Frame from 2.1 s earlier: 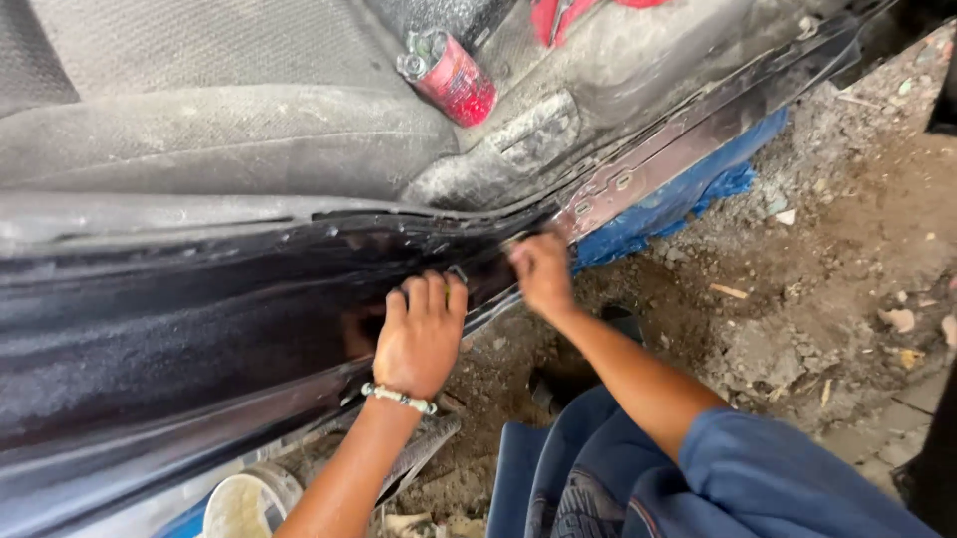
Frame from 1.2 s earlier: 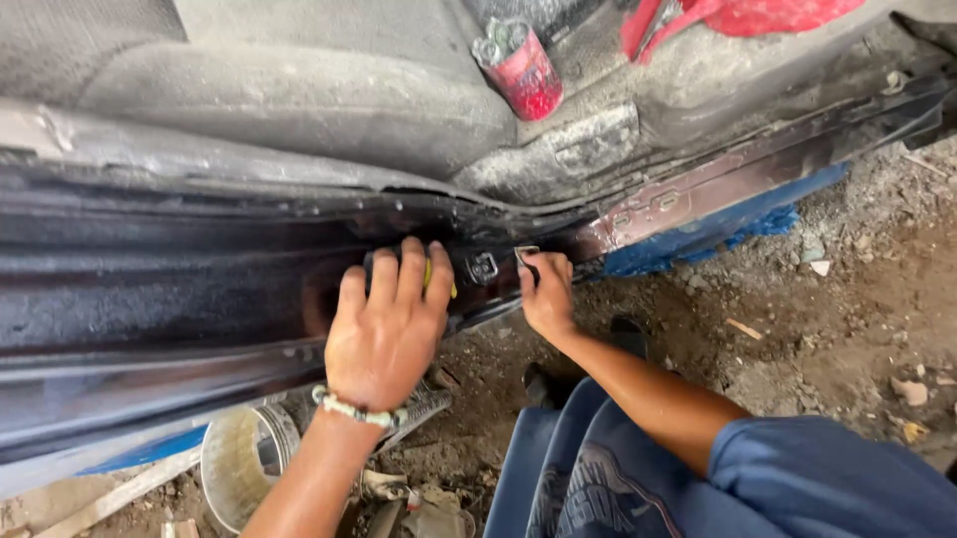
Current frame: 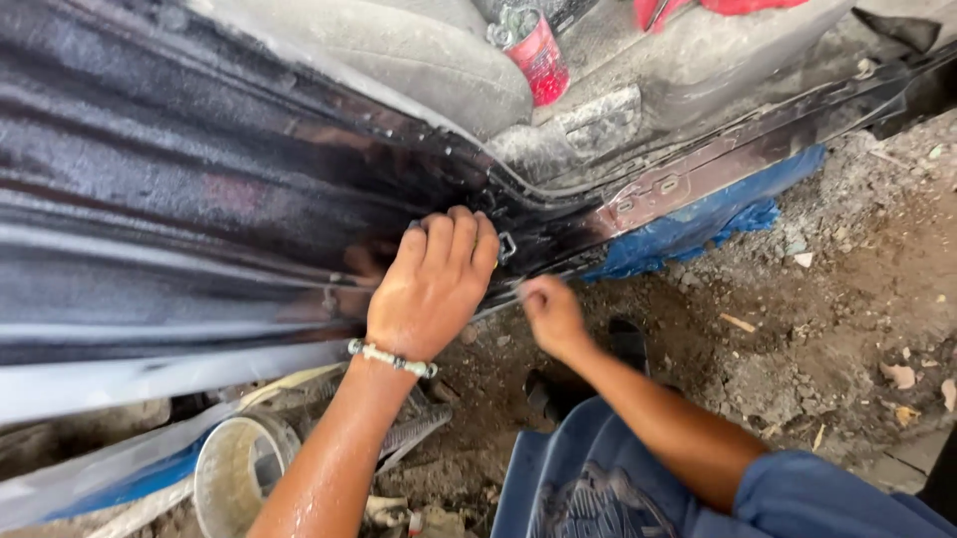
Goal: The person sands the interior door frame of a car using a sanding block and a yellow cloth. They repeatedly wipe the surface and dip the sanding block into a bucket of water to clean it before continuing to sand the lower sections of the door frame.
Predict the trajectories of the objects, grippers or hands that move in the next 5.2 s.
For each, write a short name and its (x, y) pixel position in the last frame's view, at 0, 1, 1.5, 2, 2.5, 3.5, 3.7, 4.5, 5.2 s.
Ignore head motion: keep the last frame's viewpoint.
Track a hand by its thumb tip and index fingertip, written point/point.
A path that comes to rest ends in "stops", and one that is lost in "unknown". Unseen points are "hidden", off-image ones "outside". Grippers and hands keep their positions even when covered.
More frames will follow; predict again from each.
small dark sanding block: (532, 294) (544, 309) (520, 315) (517, 314) (539, 294) (523, 308) (545, 290) (540, 294) (550, 280)
left hand: (469, 253)/(470, 215) (486, 280)/(489, 242) (505, 283)/(511, 246) (505, 285)/(516, 250) (503, 286)/(517, 255) (501, 283)/(505, 269) (499, 297)/(505, 271) (508, 307)/(518, 260) (502, 304)/(509, 274)
right hand: (532, 292)/(530, 291) (525, 307)/(533, 297) (510, 307)/(515, 299) (508, 304)/(513, 299) (531, 290)/(537, 288) (525, 297)/(527, 297) (538, 285)/(542, 286) (523, 283)/(530, 284) (546, 273)/(547, 275)

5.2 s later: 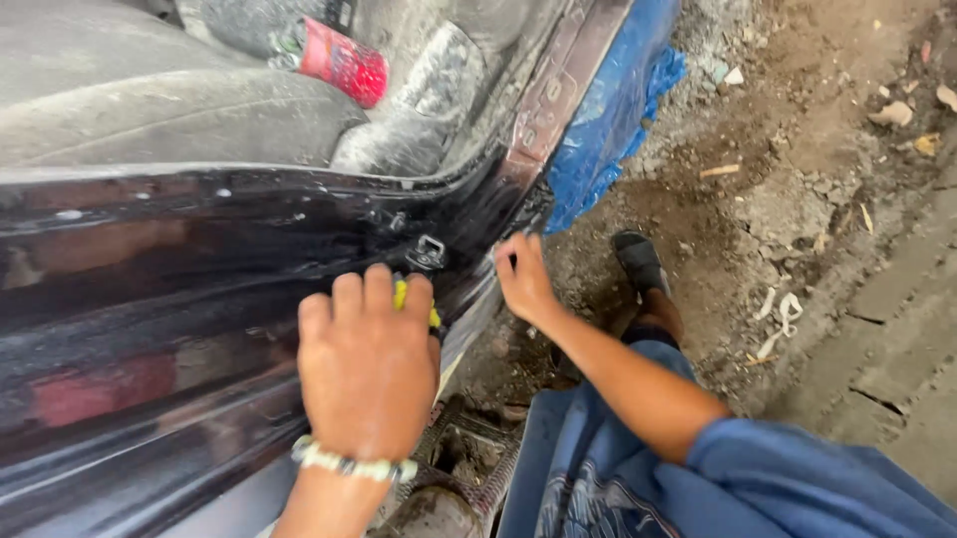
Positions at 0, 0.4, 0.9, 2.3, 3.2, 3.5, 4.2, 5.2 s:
small dark sanding block: (508, 259) (481, 268) (522, 222) (537, 209) (525, 227) (527, 214) hidden (521, 237)
yellow cloth bunched with gray sandpaper: (413, 302) (455, 261) (465, 260) hidden (504, 307) (498, 301) (493, 325) (488, 314)
left hand: (420, 334)/(409, 297) (455, 276)/(452, 258) (464, 272)/(463, 257) (519, 282)/(518, 266) (503, 315)/(501, 283) (498, 337)/(493, 293) (485, 343)/(490, 302) (483, 341)/(484, 301)
right hand: (500, 254)/(503, 255) (487, 259)/(488, 262) (512, 226)/(508, 225) (540, 208)/(537, 206) (519, 231)/(518, 230) (512, 234)/(514, 235) (514, 229)/(522, 237) (507, 242)/(509, 247)

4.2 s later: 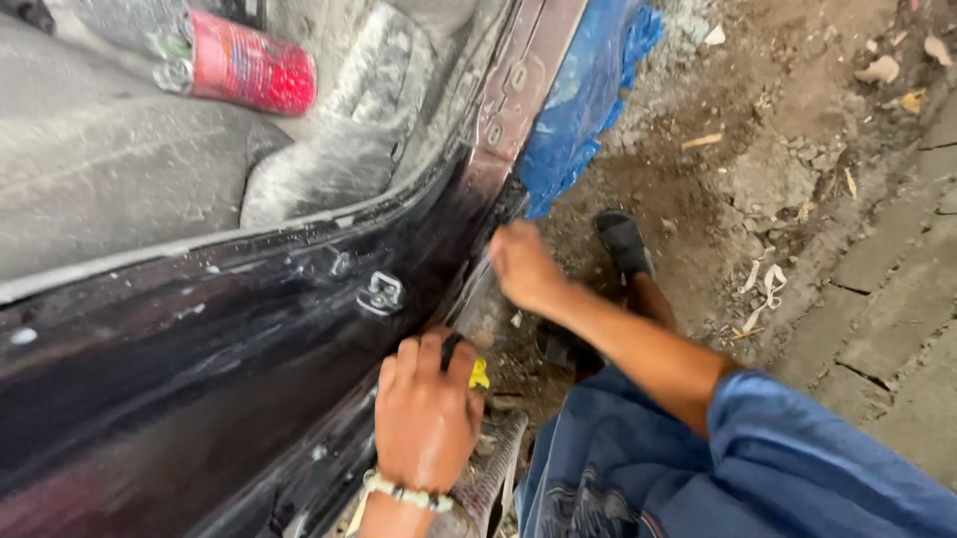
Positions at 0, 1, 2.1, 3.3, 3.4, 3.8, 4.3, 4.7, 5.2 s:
small dark sanding block: hidden (497, 257) (473, 319) (510, 273) (474, 319) (484, 297) (588, 241) (557, 305) (494, 328)
yellow cloth bunched with gray sandpaper: (474, 372) (467, 359) (473, 381) (480, 396) (473, 378) (483, 361) (495, 407) outside (425, 494)
left hand: (467, 392)/(468, 347) (465, 390)/(462, 346) (467, 400)/(464, 355) (474, 412)/(468, 368) (475, 406)/(469, 362) (489, 393)/(479, 352) (495, 413)/(488, 371) outside/(412, 535) (328, 477)/(317, 487)
right hand: (488, 249)/(498, 257) (483, 264)/(485, 269) (482, 288)/(481, 291) (495, 285)/(492, 290) (489, 297)/(487, 303) (486, 293)/(487, 295) (583, 238)/(582, 236) (553, 277)/(548, 282) (490, 296)/(486, 302)

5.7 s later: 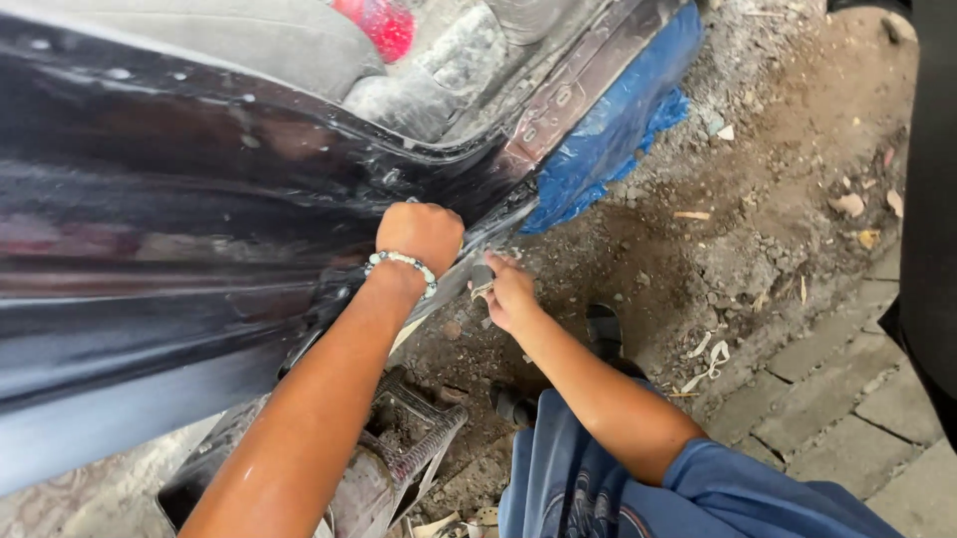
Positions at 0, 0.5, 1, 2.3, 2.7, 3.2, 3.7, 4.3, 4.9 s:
small dark sanding block: (481, 278) (504, 258) (505, 256) hidden hidden (407, 322) (376, 322) (394, 314) (338, 344)
yellow cloth bunched with gray sandpaper: (458, 277) (460, 261) (467, 258) (492, 296) (491, 307) (417, 394) (375, 434) (360, 452) (318, 463)
left hand: (442, 233)/(438, 238) (439, 255)/(440, 237) (448, 254)/(449, 241) (485, 302)/(486, 277) (479, 297)/(485, 282) (423, 402)/(423, 363) (386, 439)/(379, 397) (379, 452)/(369, 416) (346, 462)/(326, 430)
right hand: (495, 253)/(489, 256) (486, 265)/(485, 266) (496, 261)/(500, 248) (515, 250)/(537, 203) (479, 306)/(483, 248) (418, 369)/(406, 280) (373, 327)/(376, 309) (376, 315)/(386, 308) (322, 355)/(324, 336)

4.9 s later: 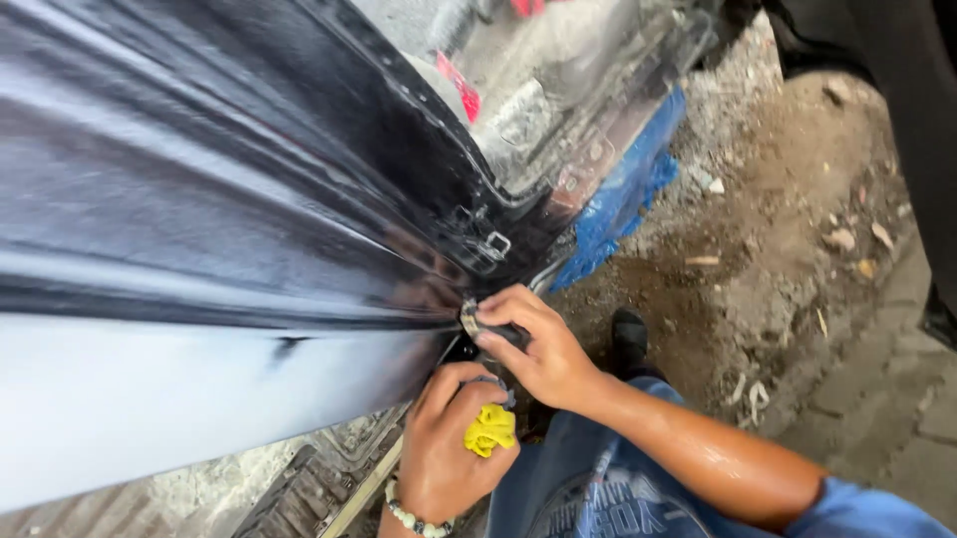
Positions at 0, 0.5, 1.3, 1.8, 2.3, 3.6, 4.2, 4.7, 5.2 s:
small dark sanding block: (495, 326) (497, 358) (517, 337) (485, 318) (481, 340) (487, 337) (491, 359) (490, 366) (491, 389)
yellow cloth bunched with gray sandpaper: (489, 427) (485, 408) (536, 428) (513, 441) (477, 453) (470, 443) (476, 450) (483, 449) (502, 447)
left hand: (509, 430)/(498, 393) (500, 389)/(477, 353) (559, 413)/(498, 361) (536, 432)/(485, 361) (500, 445)/(478, 390) (491, 434)/(470, 391) (496, 440)/(472, 400) (502, 439)/(473, 404) (521, 434)/(481, 404)
right hand: (481, 337)/(485, 319) (523, 383)/(495, 357) (530, 362)/(521, 339) (492, 350)/(491, 331) (470, 350)/(473, 336) (480, 334)/(490, 315) (484, 358)/(489, 344) (482, 365)/(489, 357) (475, 394)/(480, 383)

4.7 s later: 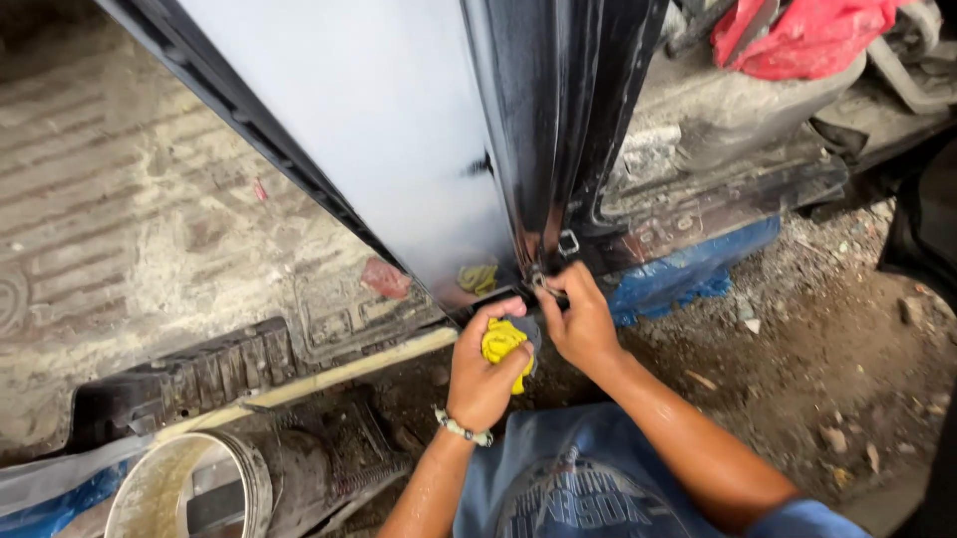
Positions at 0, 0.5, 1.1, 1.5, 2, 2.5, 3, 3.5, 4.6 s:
small dark sanding block: (550, 290) (556, 299) (575, 292) (578, 309) (559, 286) (554, 311) (566, 323) (567, 315) (552, 286)
yellow cloth bunched with gray sandpaper: (507, 347) (518, 356) (551, 353) (557, 355) (552, 357) (551, 364) (558, 368) (552, 357) (556, 360)
left hand: (527, 347)/(520, 310) (541, 354)/(522, 317) (571, 349)/(510, 306) (580, 354)/(519, 309) (575, 356)/(518, 316) (569, 358)/(525, 322) (571, 359)/(540, 328) (563, 342)/(551, 332) (569, 346)/(553, 334)
right hand: (543, 287)/(556, 283) (539, 297)/(554, 287) (568, 296)/(577, 290) (573, 302)/(579, 297) (558, 297)/(562, 291) (549, 312)/(549, 308) (562, 318)/(556, 312) (563, 322)/(570, 314) (554, 295)/(564, 283)

